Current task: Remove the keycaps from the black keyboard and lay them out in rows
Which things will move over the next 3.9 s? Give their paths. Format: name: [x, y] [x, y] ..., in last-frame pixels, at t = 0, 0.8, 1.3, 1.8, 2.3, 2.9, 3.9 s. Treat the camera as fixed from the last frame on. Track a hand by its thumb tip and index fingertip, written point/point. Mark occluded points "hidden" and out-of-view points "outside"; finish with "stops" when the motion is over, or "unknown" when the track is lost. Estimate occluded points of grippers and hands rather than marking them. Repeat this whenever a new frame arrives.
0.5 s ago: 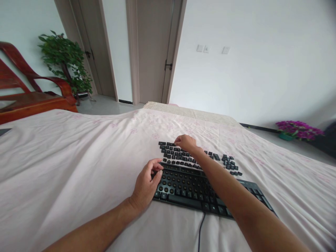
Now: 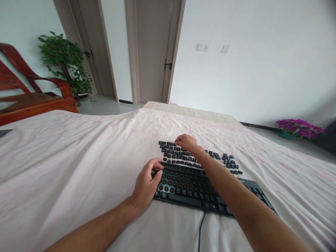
thin metal keycap puller: hidden hidden hidden hidden [205, 197] [181, 172] hidden
black keycap: hidden hidden hidden hidden hidden [173, 177] [178, 145]
left hand: [159, 170]/[162, 161] [174, 191]/[179, 185] [178, 192]/[176, 194] [179, 189]/[176, 194] [177, 185]/[174, 184] [174, 180]/[170, 172] [168, 178]/[172, 177]
right hand: [177, 143]/[177, 143] [184, 176]/[180, 186] [174, 187]/[174, 197] [185, 190]/[181, 200] [188, 197]/[176, 191] [177, 178]/[176, 182] [181, 144]/[180, 144]

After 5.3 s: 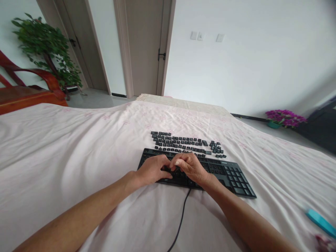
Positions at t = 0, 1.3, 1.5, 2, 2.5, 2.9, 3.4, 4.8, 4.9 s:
thin metal keycap puller: hidden [185, 184] [182, 176] [170, 159] hidden hidden hidden hidden hidden
black keycap: hidden hidden hidden [167, 158] [175, 132] [173, 134] stops
left hand: [171, 177]/[171, 171] [171, 167]/[170, 168] [167, 163]/[168, 157] [166, 161]/[164, 152] [162, 161]/[165, 150] [162, 161]/[166, 151] [162, 161]/[165, 151] [173, 174]/[177, 176] [175, 174]/[177, 176]
right hand: [175, 159]/[171, 168] [169, 180]/[162, 170] [171, 166]/[164, 161] [170, 161]/[170, 162] [178, 131]/[178, 132] [175, 133]/[176, 133] [175, 133]/[175, 133] [180, 163]/[179, 175] [178, 167]/[177, 177]

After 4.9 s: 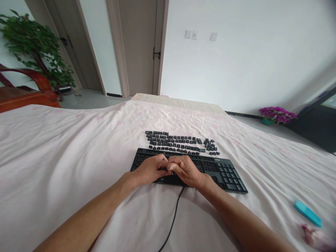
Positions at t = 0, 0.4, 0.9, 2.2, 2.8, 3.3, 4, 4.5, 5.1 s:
thin metal keycap puller: hidden hidden [190, 168] [169, 163] hidden hidden [181, 157] hidden hidden
black keycap: hidden hidden hidden [166, 163] [174, 131] [171, 134] stops
left hand: [168, 172]/[170, 174] [173, 171]/[168, 172] [175, 173]/[172, 175] [165, 160]/[169, 154] [165, 164]/[172, 164] [166, 165]/[172, 165] [167, 168]/[172, 165] [173, 175]/[174, 173] [178, 174]/[175, 174]
right hand: [168, 165]/[169, 175] [168, 173]/[167, 177] [179, 164]/[177, 175] [170, 171]/[170, 167] [176, 130]/[175, 130] [173, 133]/[171, 132] [186, 140]/[180, 149] [180, 163]/[173, 172] [179, 169]/[175, 178]

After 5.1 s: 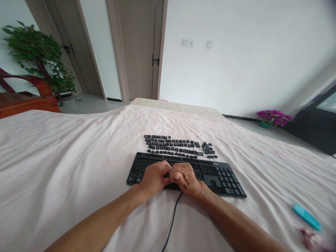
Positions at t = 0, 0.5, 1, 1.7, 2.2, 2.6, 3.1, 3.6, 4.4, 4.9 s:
thin metal keycap puller: hidden [193, 182] [182, 193] [171, 163] hidden hidden hidden hidden hidden hidden
black keycap: hidden hidden hidden [169, 164] [176, 135] [173, 138] [173, 137] hidden hidden [173, 137]
left hand: [176, 177]/[173, 178] [174, 176]/[172, 176] [171, 172]/[171, 172] [168, 167]/[166, 152] [166, 167]/[169, 166] stops
right hand: [176, 172]/[173, 181] [180, 178]/[175, 185] [167, 188]/[160, 178] [171, 165]/[170, 165] [178, 134]/[178, 134] [176, 137]/[175, 136] [175, 134]/[175, 134] [171, 138]/[171, 137] [171, 134]/[172, 135] [175, 137]/[174, 136]

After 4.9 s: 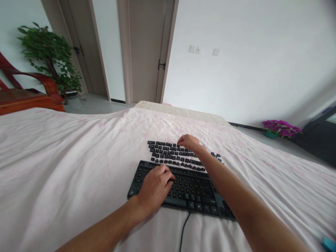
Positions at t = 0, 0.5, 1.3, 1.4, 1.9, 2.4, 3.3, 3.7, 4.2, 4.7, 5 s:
thin metal keycap puller: hidden hidden hidden hidden hidden hidden [224, 207] [202, 191] [185, 179] hidden hidden
black keycap: hidden hidden hidden hidden hidden hidden hidden hidden [182, 180] [188, 146] [184, 145]
left hand: [171, 181]/[174, 181] [171, 181]/[174, 181] [171, 181]/[175, 181] [171, 181]/[175, 181] [178, 188]/[184, 188] [187, 198]/[182, 195] [189, 197]/[183, 195] [182, 184]/[180, 182] [182, 186]/[180, 179] [173, 177]/[176, 176] [174, 179]/[177, 179]
right hand: [181, 145]/[179, 144] [180, 145]/[178, 144] [181, 135]/[180, 141] [183, 132]/[180, 141] [200, 184]/[192, 192] [183, 187]/[186, 201] [203, 199]/[196, 210] [192, 171]/[183, 169] [184, 183]/[184, 184] [191, 146]/[190, 146] [186, 145]/[185, 144]

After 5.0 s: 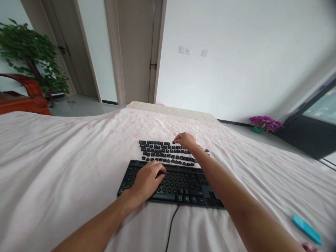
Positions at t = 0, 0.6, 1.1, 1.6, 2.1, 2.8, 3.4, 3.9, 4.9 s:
thin metal keycap puller: hidden hidden hidden hidden hidden [186, 181] [192, 174] [197, 169] [208, 178]
left hand: [163, 175]/[166, 175] [163, 174]/[166, 175] [163, 175]/[165, 175] [170, 180]/[173, 179] [176, 189]/[178, 189] unknown
right hand: [176, 142]/[176, 142] [174, 143]/[174, 143] [178, 129]/[176, 135] [192, 165]/[188, 177] [185, 178]/[182, 191] [179, 187]/[176, 195] [192, 184]/[186, 198] [188, 173]/[184, 183] [196, 183]/[190, 194]

